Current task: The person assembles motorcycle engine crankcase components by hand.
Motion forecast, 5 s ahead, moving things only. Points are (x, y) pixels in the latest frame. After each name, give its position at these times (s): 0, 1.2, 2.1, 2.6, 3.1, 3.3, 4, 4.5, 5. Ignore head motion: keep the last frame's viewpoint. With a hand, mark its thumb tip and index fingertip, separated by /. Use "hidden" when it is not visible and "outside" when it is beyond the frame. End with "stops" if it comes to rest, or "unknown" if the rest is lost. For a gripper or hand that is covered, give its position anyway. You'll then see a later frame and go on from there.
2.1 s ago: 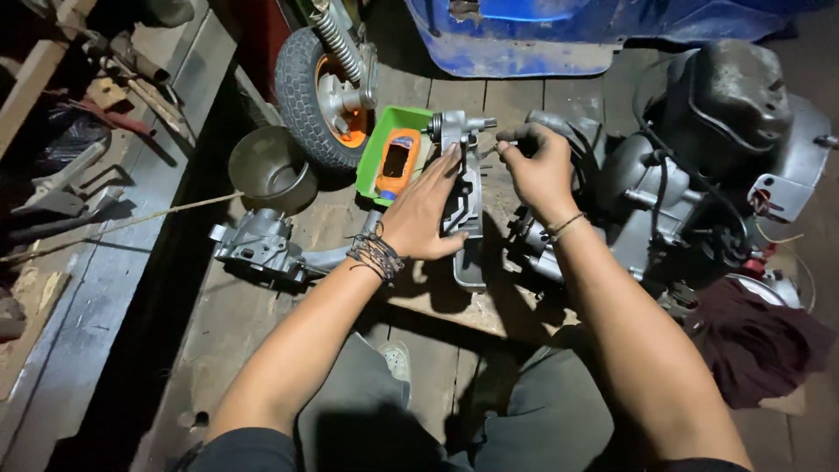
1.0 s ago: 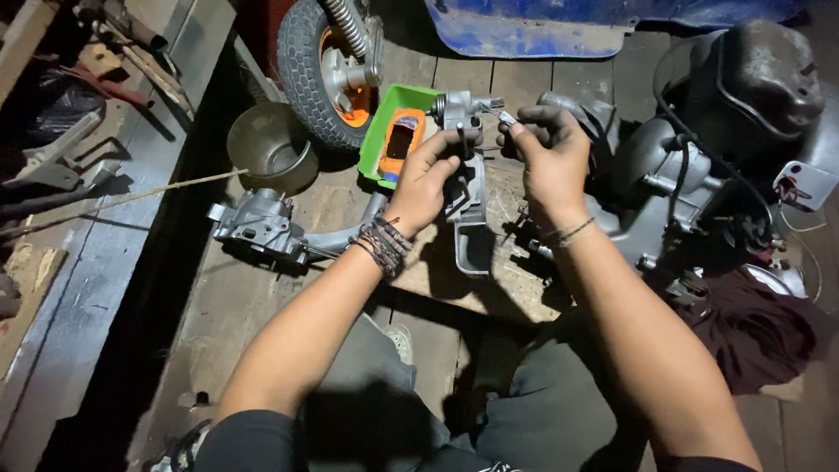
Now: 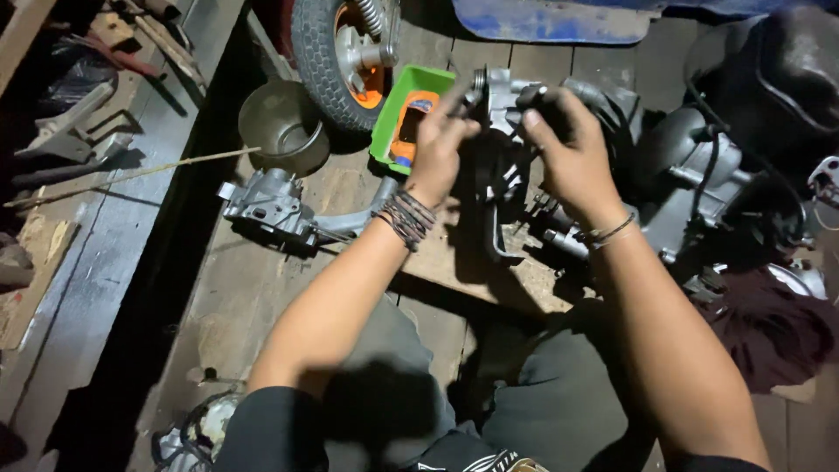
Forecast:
grey crankcase half with bearing and long studs: (509, 170) (561, 167) (569, 171) (569, 172) (569, 172) (568, 169) (566, 170) (559, 170) (534, 190)
small metal scraper blade: (463, 108) (526, 139) (496, 141) (488, 143) (488, 140) (488, 144) (492, 141) (485, 123) hidden
left hand: (475, 125)/(473, 73) (515, 149)/(521, 130) (493, 138)/(493, 131) (483, 145)/(485, 137) (484, 143)/(485, 134) (483, 146)/(485, 138) (486, 145)/(487, 136) (481, 137)/(482, 127) (474, 127)/(488, 108)
right hand: (529, 114)/(535, 97) (656, 122)/(654, 99) (686, 144)/(686, 110) (685, 140)/(684, 112) (684, 138)/(685, 110) (686, 140)/(686, 112) (665, 135)/(667, 108) (662, 149)/(661, 114) (605, 169)/(592, 137)

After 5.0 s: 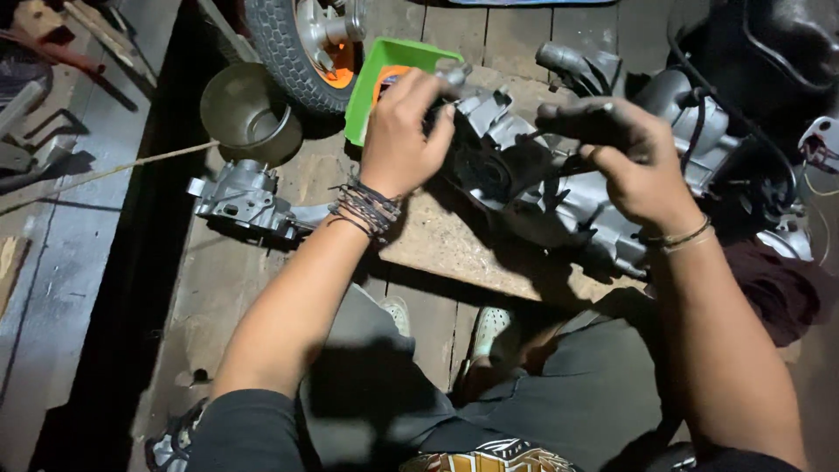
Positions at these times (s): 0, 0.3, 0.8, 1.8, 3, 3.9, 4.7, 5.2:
grey crankcase half with bearing and long studs: (511, 173) (496, 179) (507, 171) (514, 167) (523, 158) stops
left hand: (443, 107)/(456, 85) (464, 115)/(460, 104) (449, 105)/(465, 96) (466, 92)/(470, 77) (477, 93)/(477, 87) (491, 106)/(482, 110) (474, 104)/(471, 110) (461, 99)/(468, 98)
right hand: (585, 146)/(570, 112) (556, 143)/(535, 113) (564, 132)/(542, 89) (569, 133)/(549, 87) (577, 132)/(556, 80) stops

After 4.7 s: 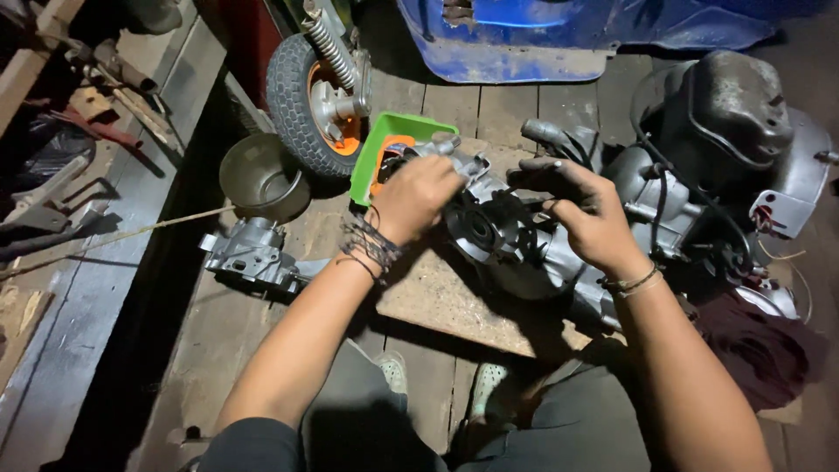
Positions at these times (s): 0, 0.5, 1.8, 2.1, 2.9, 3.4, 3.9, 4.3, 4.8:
left hand: (458, 179)/(455, 185) (447, 175)/(453, 174) (443, 181)/(442, 178) (437, 176)/(432, 173) (446, 181)/(446, 177) (455, 186)/(451, 185) (450, 190)/(445, 186) (439, 181)/(436, 176) (449, 176)/(448, 174)

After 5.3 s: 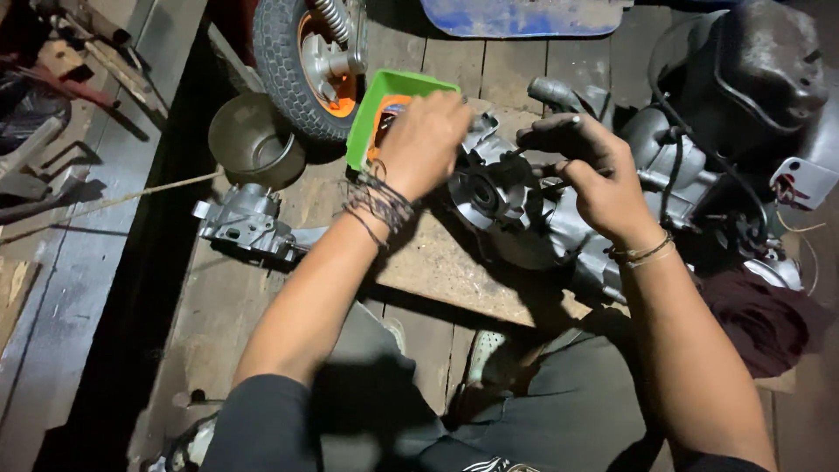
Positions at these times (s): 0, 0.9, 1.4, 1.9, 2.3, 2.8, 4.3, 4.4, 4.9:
left hand: (443, 138)/(456, 133) (450, 135)/(455, 128) (458, 143)/(457, 138) (461, 153)/(457, 147) (448, 136)/(447, 137) (448, 129)/(449, 124) (441, 128)/(443, 114) (439, 137)/(436, 125) (437, 126)/(435, 116)
right hand: (564, 169)/(536, 133) (557, 170)/(534, 126) (566, 168)/(540, 124) (565, 165)/(540, 119) (566, 163)/(542, 116) (560, 167)/(537, 122) (537, 165)/(517, 128) (530, 163)/(512, 129) (548, 157)/(536, 120)

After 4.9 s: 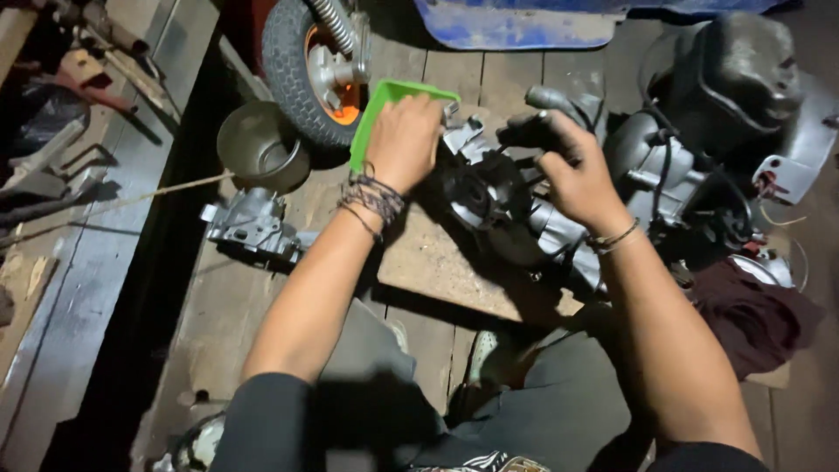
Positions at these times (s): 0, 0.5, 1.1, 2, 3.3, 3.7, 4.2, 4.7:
left hand: (437, 132)/(435, 122) (446, 140)/(444, 134) (435, 148)/(430, 141) (465, 147)/(457, 138) (446, 133)/(456, 133) (444, 133)/(455, 132) (458, 146)/(459, 143) (458, 150)/(459, 140)
right hand: (542, 159)/(529, 124) (527, 163)/(508, 132) (523, 169)/(504, 135) (565, 161)/(553, 119) (548, 161)/(525, 133) (554, 164)/(531, 133) (544, 170)/(518, 131) (544, 169)/(526, 130)

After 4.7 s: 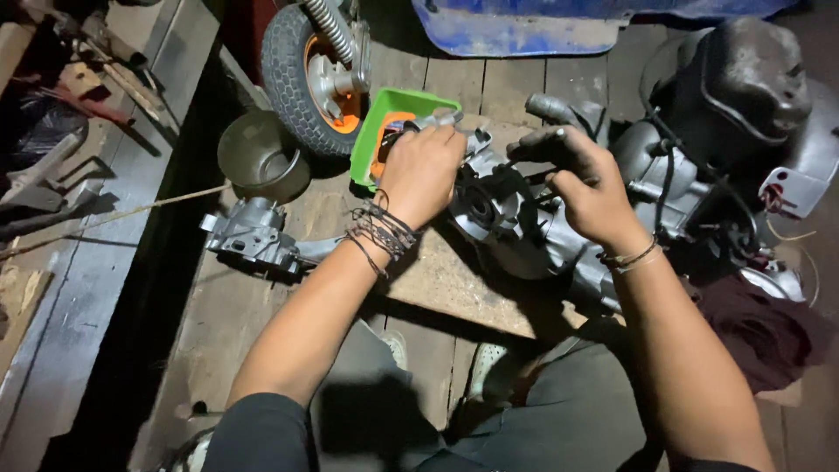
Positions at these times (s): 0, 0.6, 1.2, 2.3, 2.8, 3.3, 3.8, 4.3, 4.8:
left hand: (455, 160)/(457, 150) (444, 146)/(441, 140) (442, 148)/(441, 143) (442, 152)/(441, 148) (445, 152)/(445, 146) (445, 151)/(443, 146) (444, 152)/(441, 149) (454, 154)/(447, 145) (451, 151)/(444, 149)
right hand: (543, 182)/(524, 142) (547, 176)/(521, 134) (543, 178)/(522, 143) (554, 182)/(532, 144) (532, 179)/(511, 141) (527, 179)/(511, 151) (540, 177)/(519, 136) (561, 172)/(540, 132) (561, 172)/(539, 132)

